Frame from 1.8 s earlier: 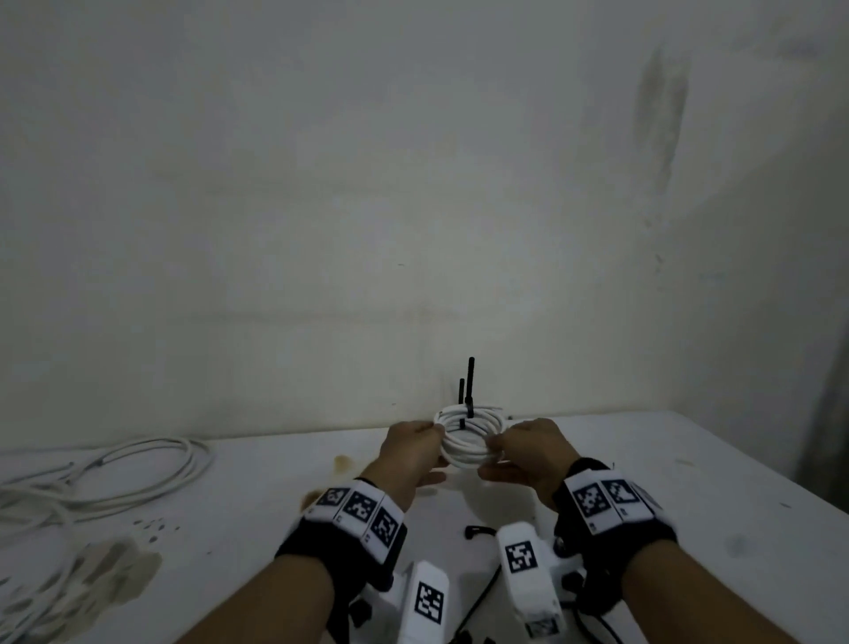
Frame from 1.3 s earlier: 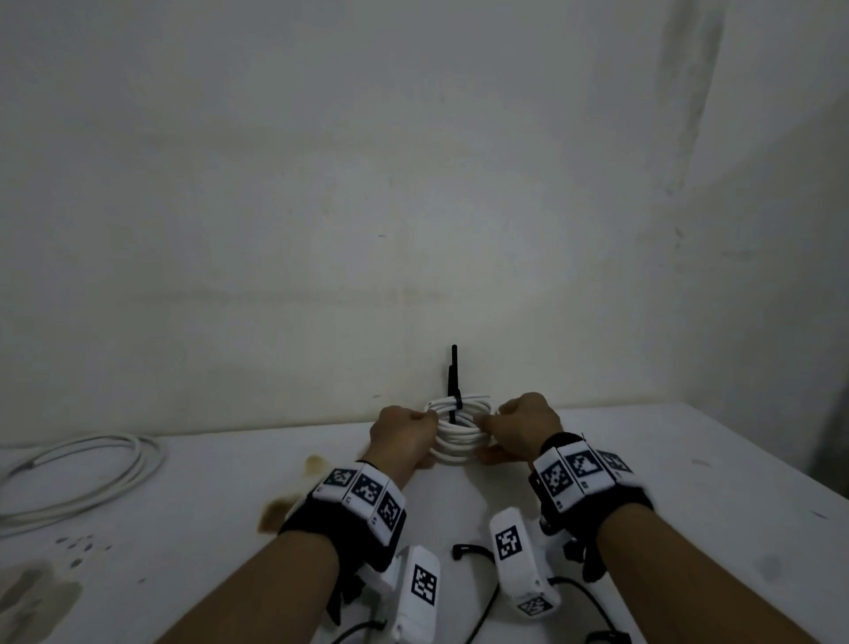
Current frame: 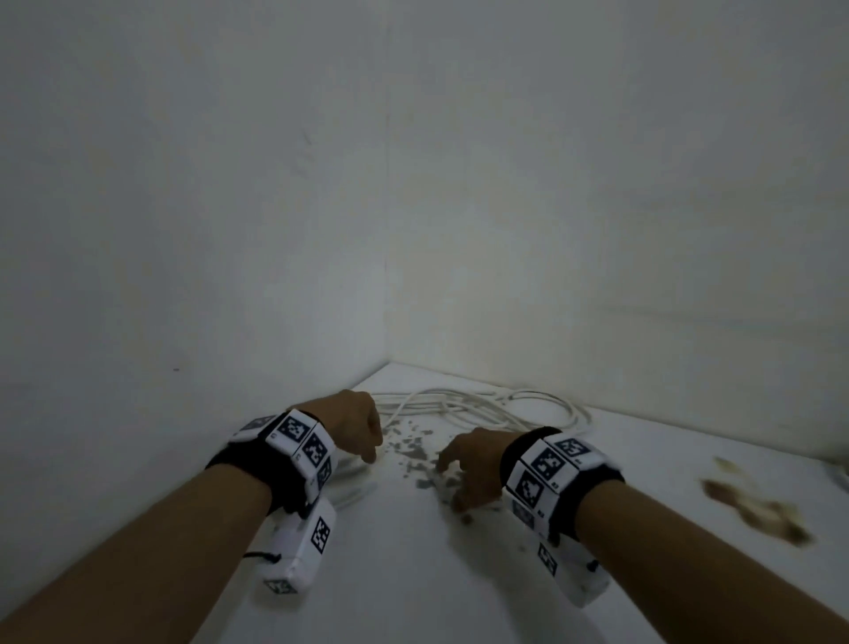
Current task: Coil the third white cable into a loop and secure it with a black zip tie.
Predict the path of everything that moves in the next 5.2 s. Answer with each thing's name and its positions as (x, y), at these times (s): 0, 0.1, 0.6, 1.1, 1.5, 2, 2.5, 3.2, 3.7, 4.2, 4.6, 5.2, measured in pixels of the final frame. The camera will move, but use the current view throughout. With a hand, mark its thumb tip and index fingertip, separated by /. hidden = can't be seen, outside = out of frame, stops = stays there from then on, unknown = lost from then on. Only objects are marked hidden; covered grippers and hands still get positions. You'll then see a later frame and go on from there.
white cable: (458, 402) (458, 402) (424, 403) (426, 370) (489, 309) (560, 334) (562, 391) (645, 416) (684, 448) (616, 444) (583, 423) (544, 390)
left hand: (374, 458)/(376, 443) (353, 471)/(359, 454) (333, 450)/(323, 428) (398, 377)/(397, 381) (480, 321)/(475, 355) (507, 256)/(543, 254) (682, 308)/(707, 329) (715, 354)/(689, 408) (817, 392)/(751, 426) (710, 396)/(640, 422) (638, 378)/(594, 412) (601, 350)/(574, 386)
right hand: (455, 503)/(446, 466) (444, 502)/(439, 474) (454, 513)/(452, 508) (453, 432)/(452, 369) (553, 279)/(551, 279) (691, 377)/(698, 424) (711, 400)/(714, 421) (819, 410)/(829, 414) (844, 396)/outside (816, 445)/outside (809, 407)/outside outside

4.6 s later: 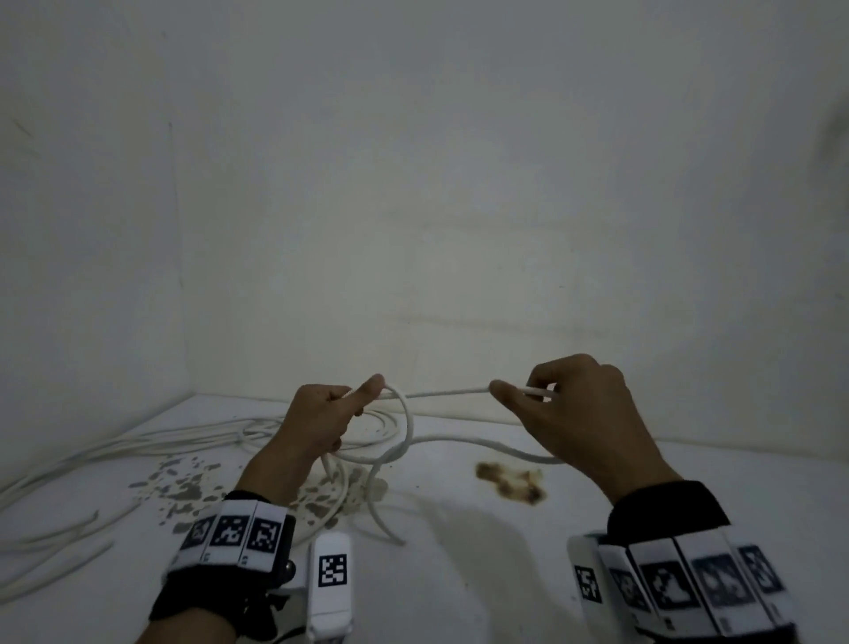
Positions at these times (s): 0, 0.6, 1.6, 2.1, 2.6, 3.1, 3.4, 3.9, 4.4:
white cable: (414, 432) (382, 410) (439, 410) (449, 423) (432, 414) (410, 367) (384, 360) (404, 386) (466, 425)
left hand: (384, 375)/(349, 414) (357, 353)/(337, 391) (423, 355)/(389, 393) (434, 371)/(405, 406) (419, 363)/(387, 396) (353, 339)/(355, 358) (328, 337)/(341, 337) (381, 335)/(403, 340) (461, 363)/(462, 410)
right hand: (493, 382)/(532, 421) (506, 342)/(514, 393) (471, 373)/(479, 392) (502, 363)/(536, 393) (506, 355)/(531, 387) (507, 373)/(504, 384) (476, 442)/(467, 414) (419, 424)/(428, 440) (452, 383)/(488, 379)

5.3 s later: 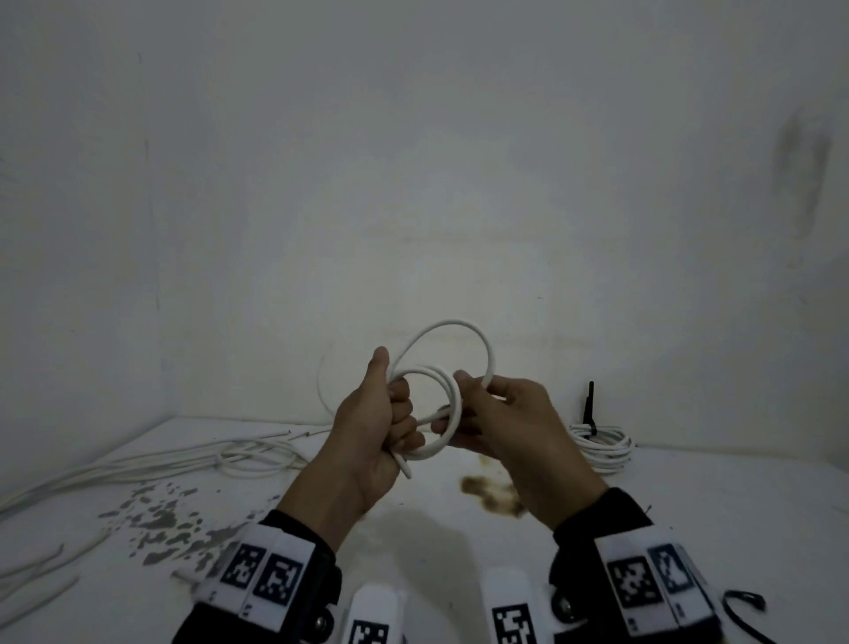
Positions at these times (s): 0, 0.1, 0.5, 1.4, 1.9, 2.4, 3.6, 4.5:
white cable: (431, 396) (423, 393) (412, 404) (346, 404) (331, 399) (350, 397) (431, 445) (418, 415)
left hand: (380, 347)/(386, 396) (372, 351)/(386, 396) (365, 349)/(388, 397) (303, 351)/(293, 396) (285, 362)/(285, 375) (310, 357)/(310, 366) (438, 389)/(441, 428) (388, 347)/(380, 396)
right hand: (458, 374)/(445, 399) (444, 376)/(429, 399) (421, 409)/(407, 417) (463, 404)/(446, 401) (444, 472)/(400, 419) (378, 474)/(384, 463) (451, 385)/(443, 414) (469, 426)/(474, 450)

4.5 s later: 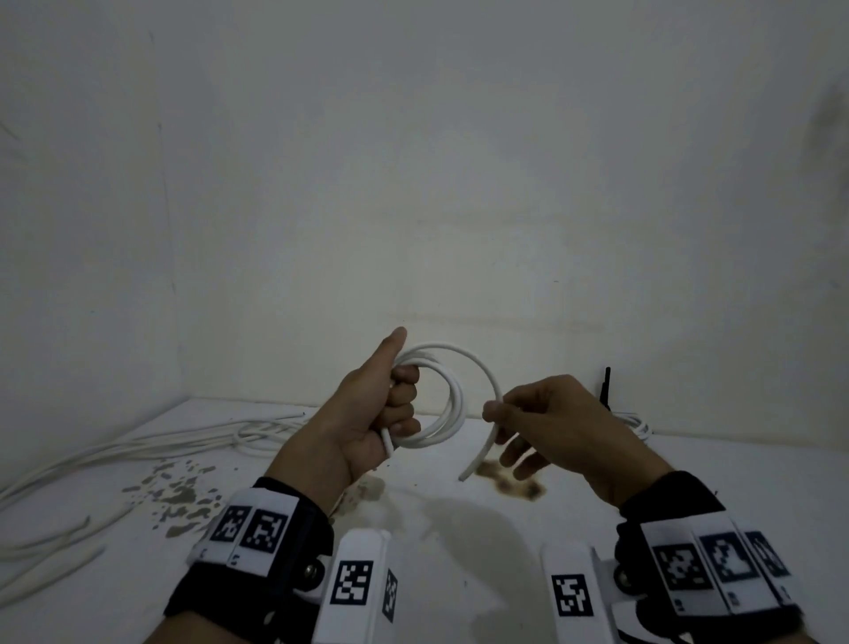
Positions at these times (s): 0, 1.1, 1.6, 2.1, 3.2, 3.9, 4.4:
white cable: (435, 396) (420, 382) (408, 376) (432, 381) (434, 382) (460, 382) (390, 375)
left hand: (405, 327)/(397, 376) (355, 328)/(384, 371) (345, 327)/(370, 366) (395, 321)/(401, 365) (397, 328)/(414, 376) (422, 316)/(420, 367) (364, 324)/(350, 354)
right hand: (487, 407)/(491, 432) (457, 406)/(469, 360) (460, 437)/(448, 398) (458, 433)/(471, 411) (451, 374)/(462, 371) (450, 387)/(465, 424) (471, 389)/(515, 440)

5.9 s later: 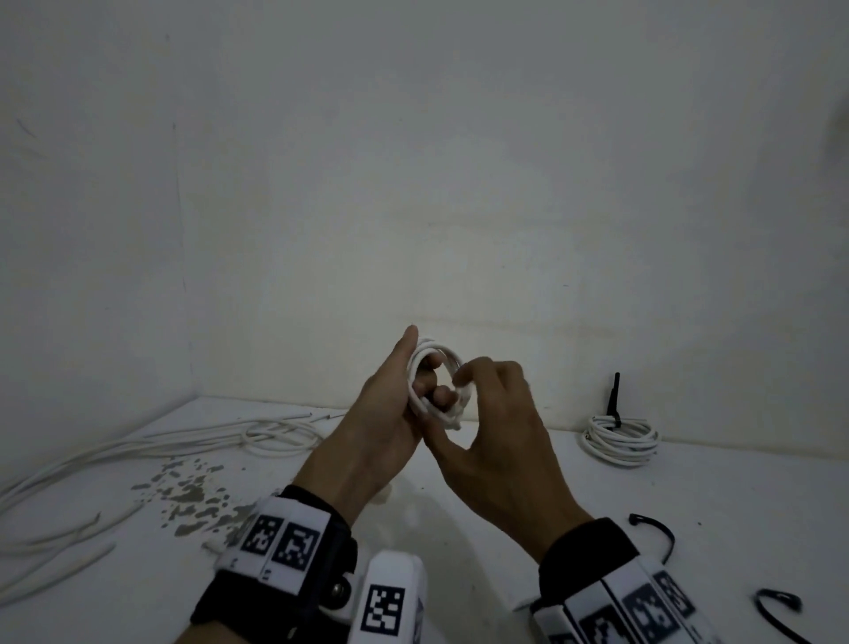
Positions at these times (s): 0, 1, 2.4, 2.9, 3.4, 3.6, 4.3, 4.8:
white cable: (439, 382) (483, 420) (481, 440) (521, 492) (613, 526) (659, 539) (687, 539) (689, 543)
black zip tie: (772, 619) (772, 619) (772, 619) (772, 619) (772, 619) outside outside (769, 494)
left hand: (414, 325)/(444, 369) (474, 377)/(514, 405) (466, 381)/(466, 415) (501, 428)/(503, 465) (588, 461)/(603, 501) (631, 467)/(651, 511) (653, 465)/(676, 512) (652, 462)/(686, 510)
right hand: (415, 421)/(450, 376) (474, 381)/(471, 393) (492, 373)/(491, 413) (517, 424)/(527, 459) (729, 541)/(767, 578) (762, 616)/(786, 605) (736, 512)/(745, 506) (709, 509)/(703, 517)

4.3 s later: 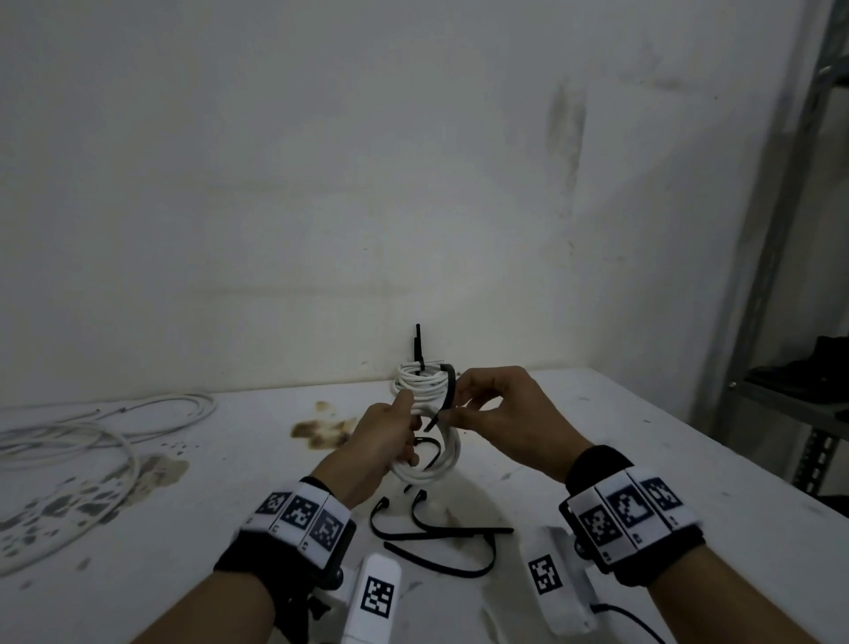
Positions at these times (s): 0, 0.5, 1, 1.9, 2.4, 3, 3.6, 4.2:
white cable: (427, 446) (421, 449) (345, 436) (251, 435) (243, 434) (222, 426) (225, 417) (239, 419)
black zip tie: (448, 394) (407, 399) (306, 391) (204, 375) (206, 378) (192, 395) (179, 392) (176, 394)
left hand: (408, 395)/(419, 428) (400, 393)/(420, 424) (331, 379)/(353, 397) (252, 383)/(275, 385) (244, 383)/(268, 380) (236, 385)/(257, 396) (238, 370)/(251, 396) (239, 372)/(253, 391)
right hand: (437, 418)/(445, 412) (432, 420)/(424, 427) (338, 424)/(344, 416) (272, 372)/(265, 364) (271, 377)/(262, 355) (263, 376)/(259, 384) (248, 366)/(247, 381) (248, 382)/(257, 396)

